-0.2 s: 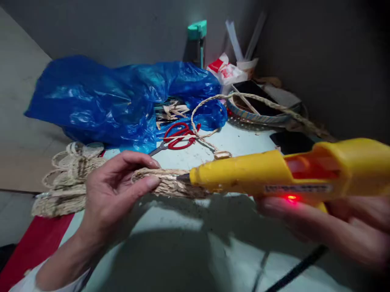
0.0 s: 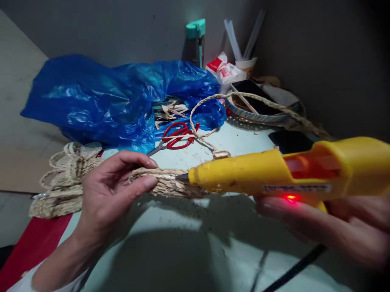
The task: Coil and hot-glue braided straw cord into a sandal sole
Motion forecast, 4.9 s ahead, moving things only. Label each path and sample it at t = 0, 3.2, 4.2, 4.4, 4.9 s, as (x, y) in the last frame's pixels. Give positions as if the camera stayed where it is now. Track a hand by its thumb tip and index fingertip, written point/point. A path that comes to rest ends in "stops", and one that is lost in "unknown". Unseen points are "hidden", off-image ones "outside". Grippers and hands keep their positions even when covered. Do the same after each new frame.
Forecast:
yellow hot glue gun: (292, 174) (300, 179) (308, 178) (307, 177) (240, 190)
coiled straw cord sandal sole: (166, 182) (160, 178) (159, 177) (160, 175) (148, 159)
left hand: (155, 176)/(149, 165) (147, 173)/(141, 162) (147, 170)/(142, 161) (147, 169)/(141, 160) (136, 152)/(131, 146)
right hand: (255, 205)/(232, 184) (270, 213)/(249, 175) (269, 208)/(266, 213) (267, 204)/(247, 202) (239, 194)/(216, 232)

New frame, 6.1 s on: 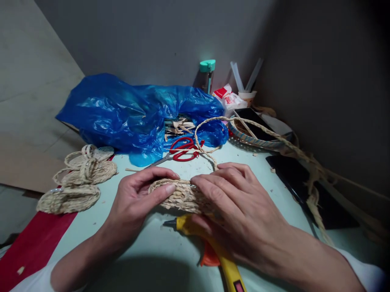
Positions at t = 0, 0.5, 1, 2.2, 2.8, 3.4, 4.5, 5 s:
coiled straw cord sandal sole: (182, 195) (188, 203) (196, 203) (197, 193) (194, 191) (211, 176) (191, 187) (192, 189)
left hand: (175, 183)/(176, 179) (181, 189)/(183, 185) (189, 208)/(198, 188) unknown
right hand: (194, 211)/(191, 188) (199, 214)/(197, 198) (196, 212)/(196, 197) (207, 201)/(207, 184) (222, 206)/(225, 182) (227, 196)/(240, 169) (214, 217)/(212, 186) (210, 218)/(211, 190)

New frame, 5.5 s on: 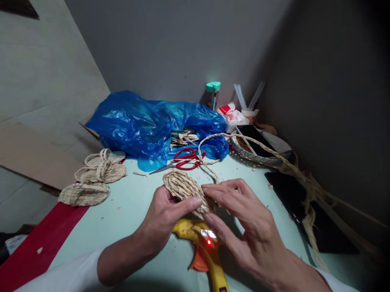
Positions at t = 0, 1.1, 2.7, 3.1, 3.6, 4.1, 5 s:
coiled straw cord sandal sole: (187, 193) (191, 196) hidden (153, 140) hidden (203, 231) (206, 168)
right hand: (210, 211)/(202, 196) (215, 216)/(203, 193) (216, 237)/(205, 229) unknown

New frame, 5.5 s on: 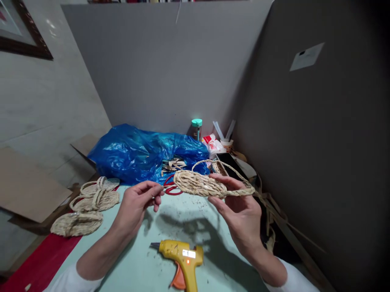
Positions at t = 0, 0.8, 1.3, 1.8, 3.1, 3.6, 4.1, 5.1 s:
coiled straw cord sandal sole: (199, 184) (186, 198) (184, 205) (185, 201) (189, 202) (189, 202) (189, 201) (179, 220)
left hand: (166, 187)/(162, 191) (161, 189)/(159, 201) (163, 191)/(167, 191) (157, 193)/(150, 211) (163, 194)/(162, 194) (156, 200)/(168, 192) (129, 201)/(136, 199) unknown
right hand: (210, 195)/(219, 178) (198, 207)/(202, 190) (196, 217)/(201, 196) (197, 208)/(201, 192) (201, 206)/(203, 191) unknown

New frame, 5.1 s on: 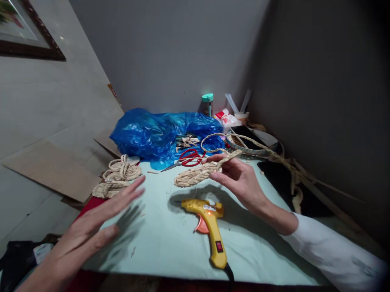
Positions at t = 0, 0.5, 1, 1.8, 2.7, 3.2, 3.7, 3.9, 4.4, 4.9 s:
coiled straw cord sandal sole: (197, 174) (198, 174) (197, 181) (206, 163) (189, 176) (187, 179) (188, 181) (189, 181) (191, 185) (191, 186)
right hand: (208, 173)/(207, 162) (211, 173)/(211, 161) (210, 180)/(209, 162) (231, 150)/(224, 159) (226, 172)/(221, 165) (210, 182)/(204, 180) (201, 196)/(203, 186) (201, 194)/(203, 182) (204, 198)/(205, 184) (206, 194)/(205, 183)

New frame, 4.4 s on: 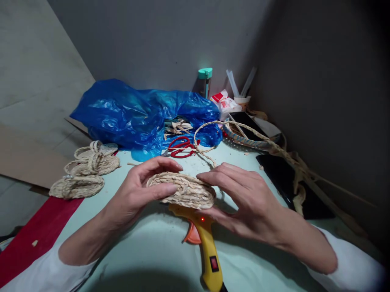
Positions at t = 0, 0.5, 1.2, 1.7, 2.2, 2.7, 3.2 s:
coiled straw cord sandal sole: (181, 190) (182, 191) (185, 195) (191, 204) (194, 210) (194, 207) (169, 172)
left hand: (179, 184)/(179, 168) (175, 176)/(180, 169) (188, 202)/(198, 180) (196, 212)/(198, 196) (196, 214)/(198, 191) (194, 212)/(208, 199) (168, 177)/(180, 161)
right hand: (199, 208)/(201, 188) (201, 202)/(201, 187) (199, 210)/(194, 188) (217, 192)/(205, 194) (218, 190)/(208, 194) (215, 180)/(203, 181) (225, 209)/(226, 224)

